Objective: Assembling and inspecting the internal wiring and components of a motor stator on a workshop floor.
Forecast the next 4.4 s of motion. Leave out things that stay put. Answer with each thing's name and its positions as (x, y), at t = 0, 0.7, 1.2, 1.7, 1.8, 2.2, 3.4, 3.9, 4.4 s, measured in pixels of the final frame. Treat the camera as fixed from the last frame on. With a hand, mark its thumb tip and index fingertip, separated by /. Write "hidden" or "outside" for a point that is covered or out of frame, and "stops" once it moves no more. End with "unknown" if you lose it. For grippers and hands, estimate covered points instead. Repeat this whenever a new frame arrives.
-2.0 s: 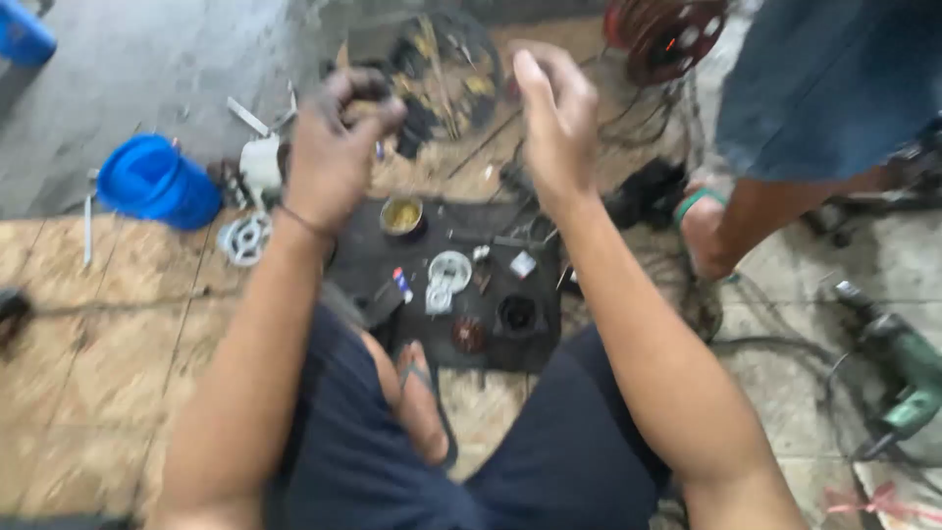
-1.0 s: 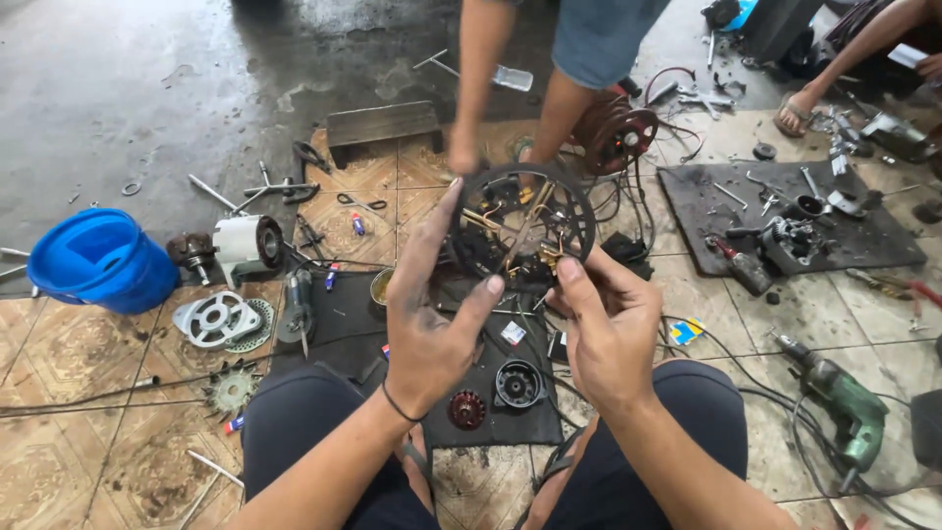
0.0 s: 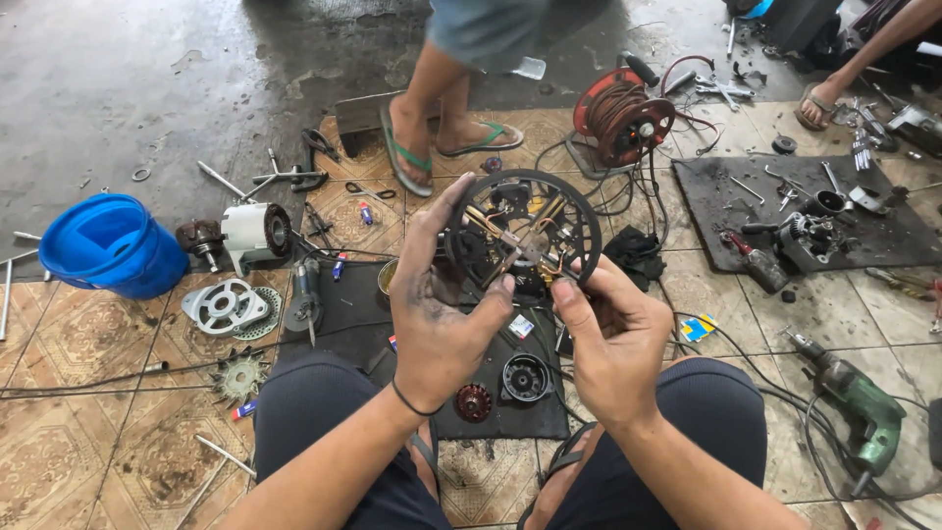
round black motor brush holder with copper contacts: (524, 236) (517, 233) (513, 235) (552, 228) (550, 235) (544, 244) (540, 256) (535, 258) (532, 258)
left hand: (508, 290)/(463, 181) (500, 276)/(466, 182) (496, 267)/(469, 167) (522, 301)/(528, 236) (514, 298)/(527, 249) (516, 305)/(528, 270) (509, 319)/(526, 281) (503, 323)/(520, 282) (506, 324)/(518, 282)
right hand: (558, 293)/(554, 274) (544, 288)/(537, 268) (539, 281)/(536, 264) (598, 260)/(588, 262) (597, 265)/(586, 264) (588, 279)/(578, 259) (581, 293)/(575, 266) stops

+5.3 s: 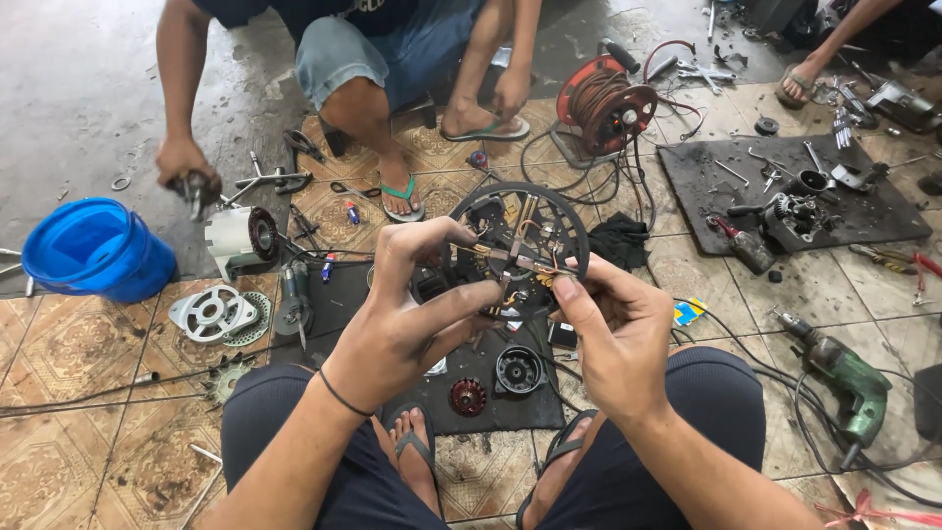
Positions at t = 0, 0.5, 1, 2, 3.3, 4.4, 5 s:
round black motor brush holder with copper contacts: (518, 250) (518, 250) (514, 252) (514, 253) (513, 248) (490, 245) (488, 240)
left hand: (491, 324)/(498, 291) (490, 326)/(500, 290) (491, 326)/(501, 287) (494, 327)/(505, 298) (501, 328)/(498, 280) (489, 324)/(473, 296) (486, 318)/(482, 288)
right hand: (561, 289)/(554, 262) (562, 288)/(558, 257) (561, 285)/(553, 257) (566, 289)/(559, 261) (593, 281)/(578, 256) (655, 257)/(654, 239) (655, 245)/(661, 214)

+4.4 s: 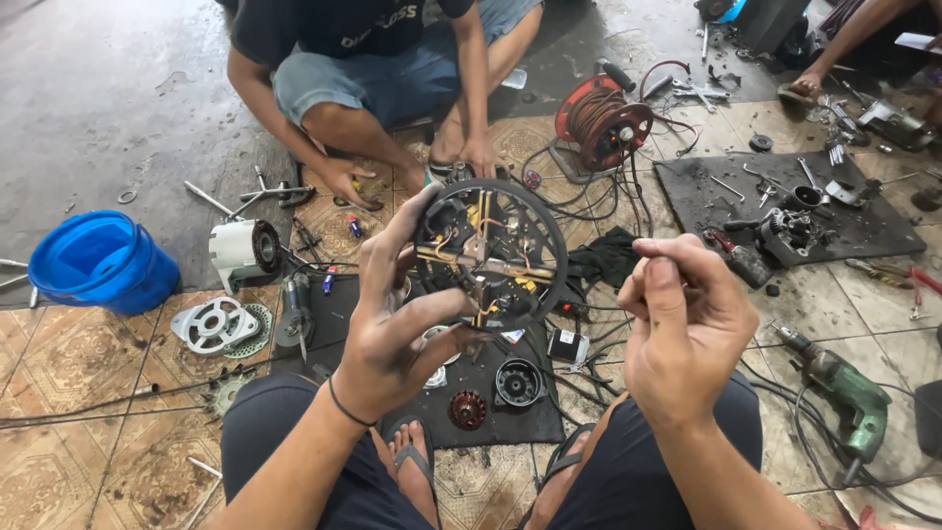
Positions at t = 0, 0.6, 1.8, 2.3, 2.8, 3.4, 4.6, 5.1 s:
round black motor brush holder with copper contacts: (490, 255) (488, 250) (505, 258) (508, 264) (511, 267) (513, 270) (503, 256) (507, 263)
thin metal wire: hidden (605, 308) (567, 313) (574, 321) (585, 333) hidden (556, 311) (552, 306)
left hand: (489, 332)/(474, 304) (487, 325)/(482, 296) (490, 326)/(495, 293) (493, 337)/(500, 304) (491, 344)/(500, 305) (493, 347)/(501, 305) (494, 339)/(486, 292) (497, 337)/(497, 306)
right hand: (648, 266)/(647, 250) (648, 255)/(654, 226) (556, 310)/(543, 286) (558, 317)/(554, 291) (559, 326)/(555, 301) (548, 326)/(542, 306) (571, 325)/(575, 302) (567, 322)/(571, 299)

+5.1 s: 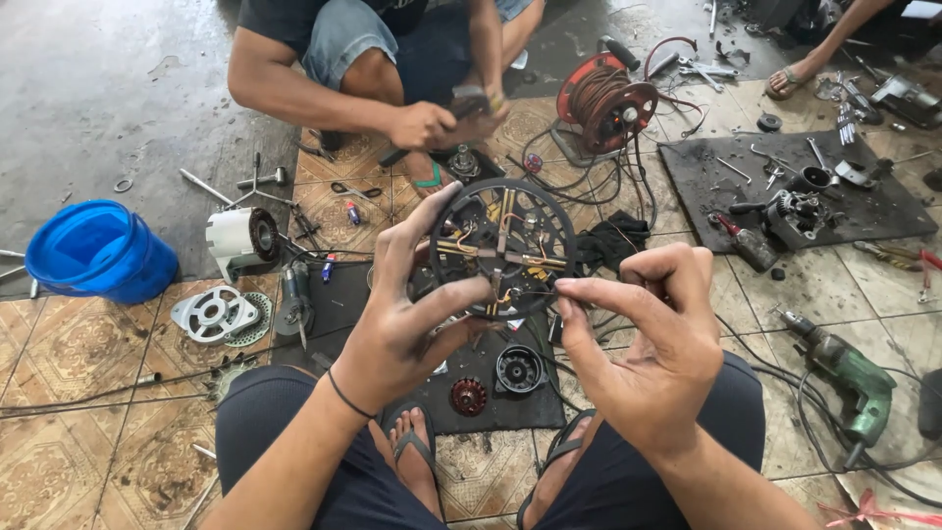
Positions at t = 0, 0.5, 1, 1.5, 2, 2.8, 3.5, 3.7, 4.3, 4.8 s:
left hand: (494, 326)/(492, 294) (495, 334)/(504, 304) (495, 334)/(504, 302) (494, 335)/(509, 306) (489, 326)/(498, 284) (486, 320)/(495, 290) (484, 315)/(496, 285) (486, 314)/(496, 282) (483, 305)/(497, 271) (481, 307)/(498, 271)
right hand: (565, 310)/(569, 286) (562, 312)/(563, 290) (553, 323)/(552, 299) (555, 317)/(549, 293) (549, 303)/(542, 284) (541, 303)/(533, 287) (536, 301)/(525, 282) (528, 299)/(524, 284) (516, 292)/(512, 278) (516, 283)/(506, 273)

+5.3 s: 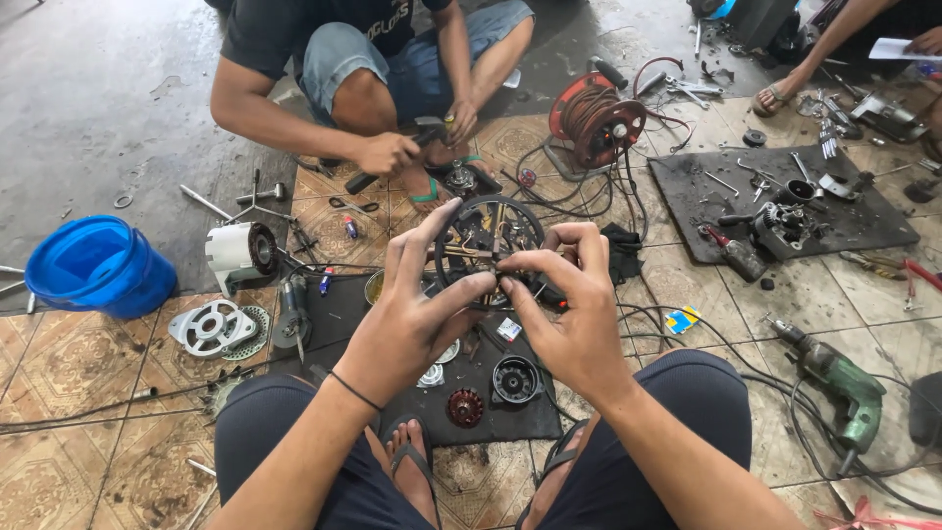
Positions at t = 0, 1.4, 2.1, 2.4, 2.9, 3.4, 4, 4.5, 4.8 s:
right hand: (511, 289)/(505, 269) (537, 281)/(530, 270) (522, 295)/(514, 281) (516, 294)/(509, 282) (515, 287)/(509, 272) (535, 277)/(528, 265) stops

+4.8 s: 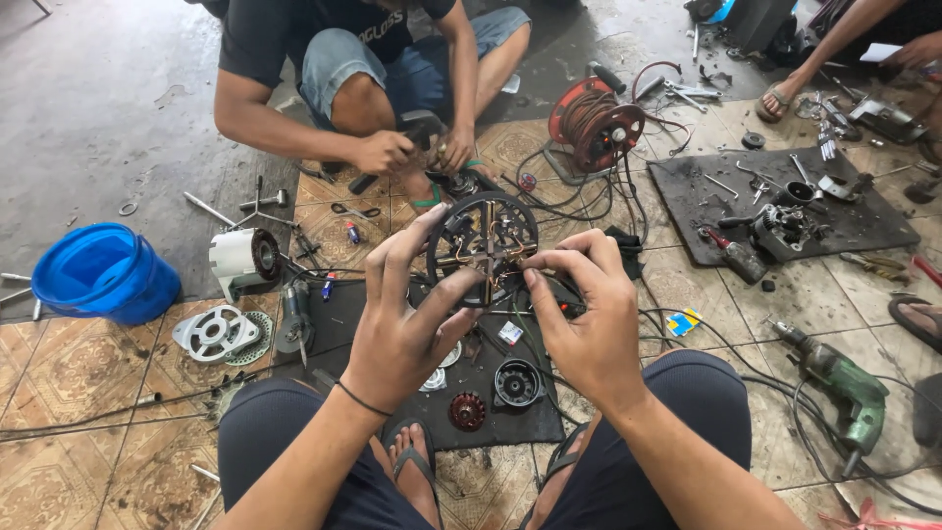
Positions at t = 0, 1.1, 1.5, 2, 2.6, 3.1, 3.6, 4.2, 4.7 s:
round black motor brush holder with copper contacts: (483, 252) (484, 252) (485, 252) (487, 254) (486, 256) (477, 274) (472, 266) stops
left hand: (479, 306)/(480, 268) (486, 315)/(490, 275) (490, 319)/(487, 285) (490, 320)/(485, 286) (492, 322)/(474, 264) (487, 348)/(453, 217) (479, 326)/(439, 210) (471, 327)/(444, 209) (465, 327)/(446, 212)
right hand: (533, 280)/(530, 268) (544, 273)/(542, 258) (546, 269)/(545, 259) (541, 273)/(540, 263) (542, 274)/(541, 264) (523, 286)/(516, 280) (523, 293)/(514, 276) (524, 292)/(511, 276) (520, 290)/(505, 273)

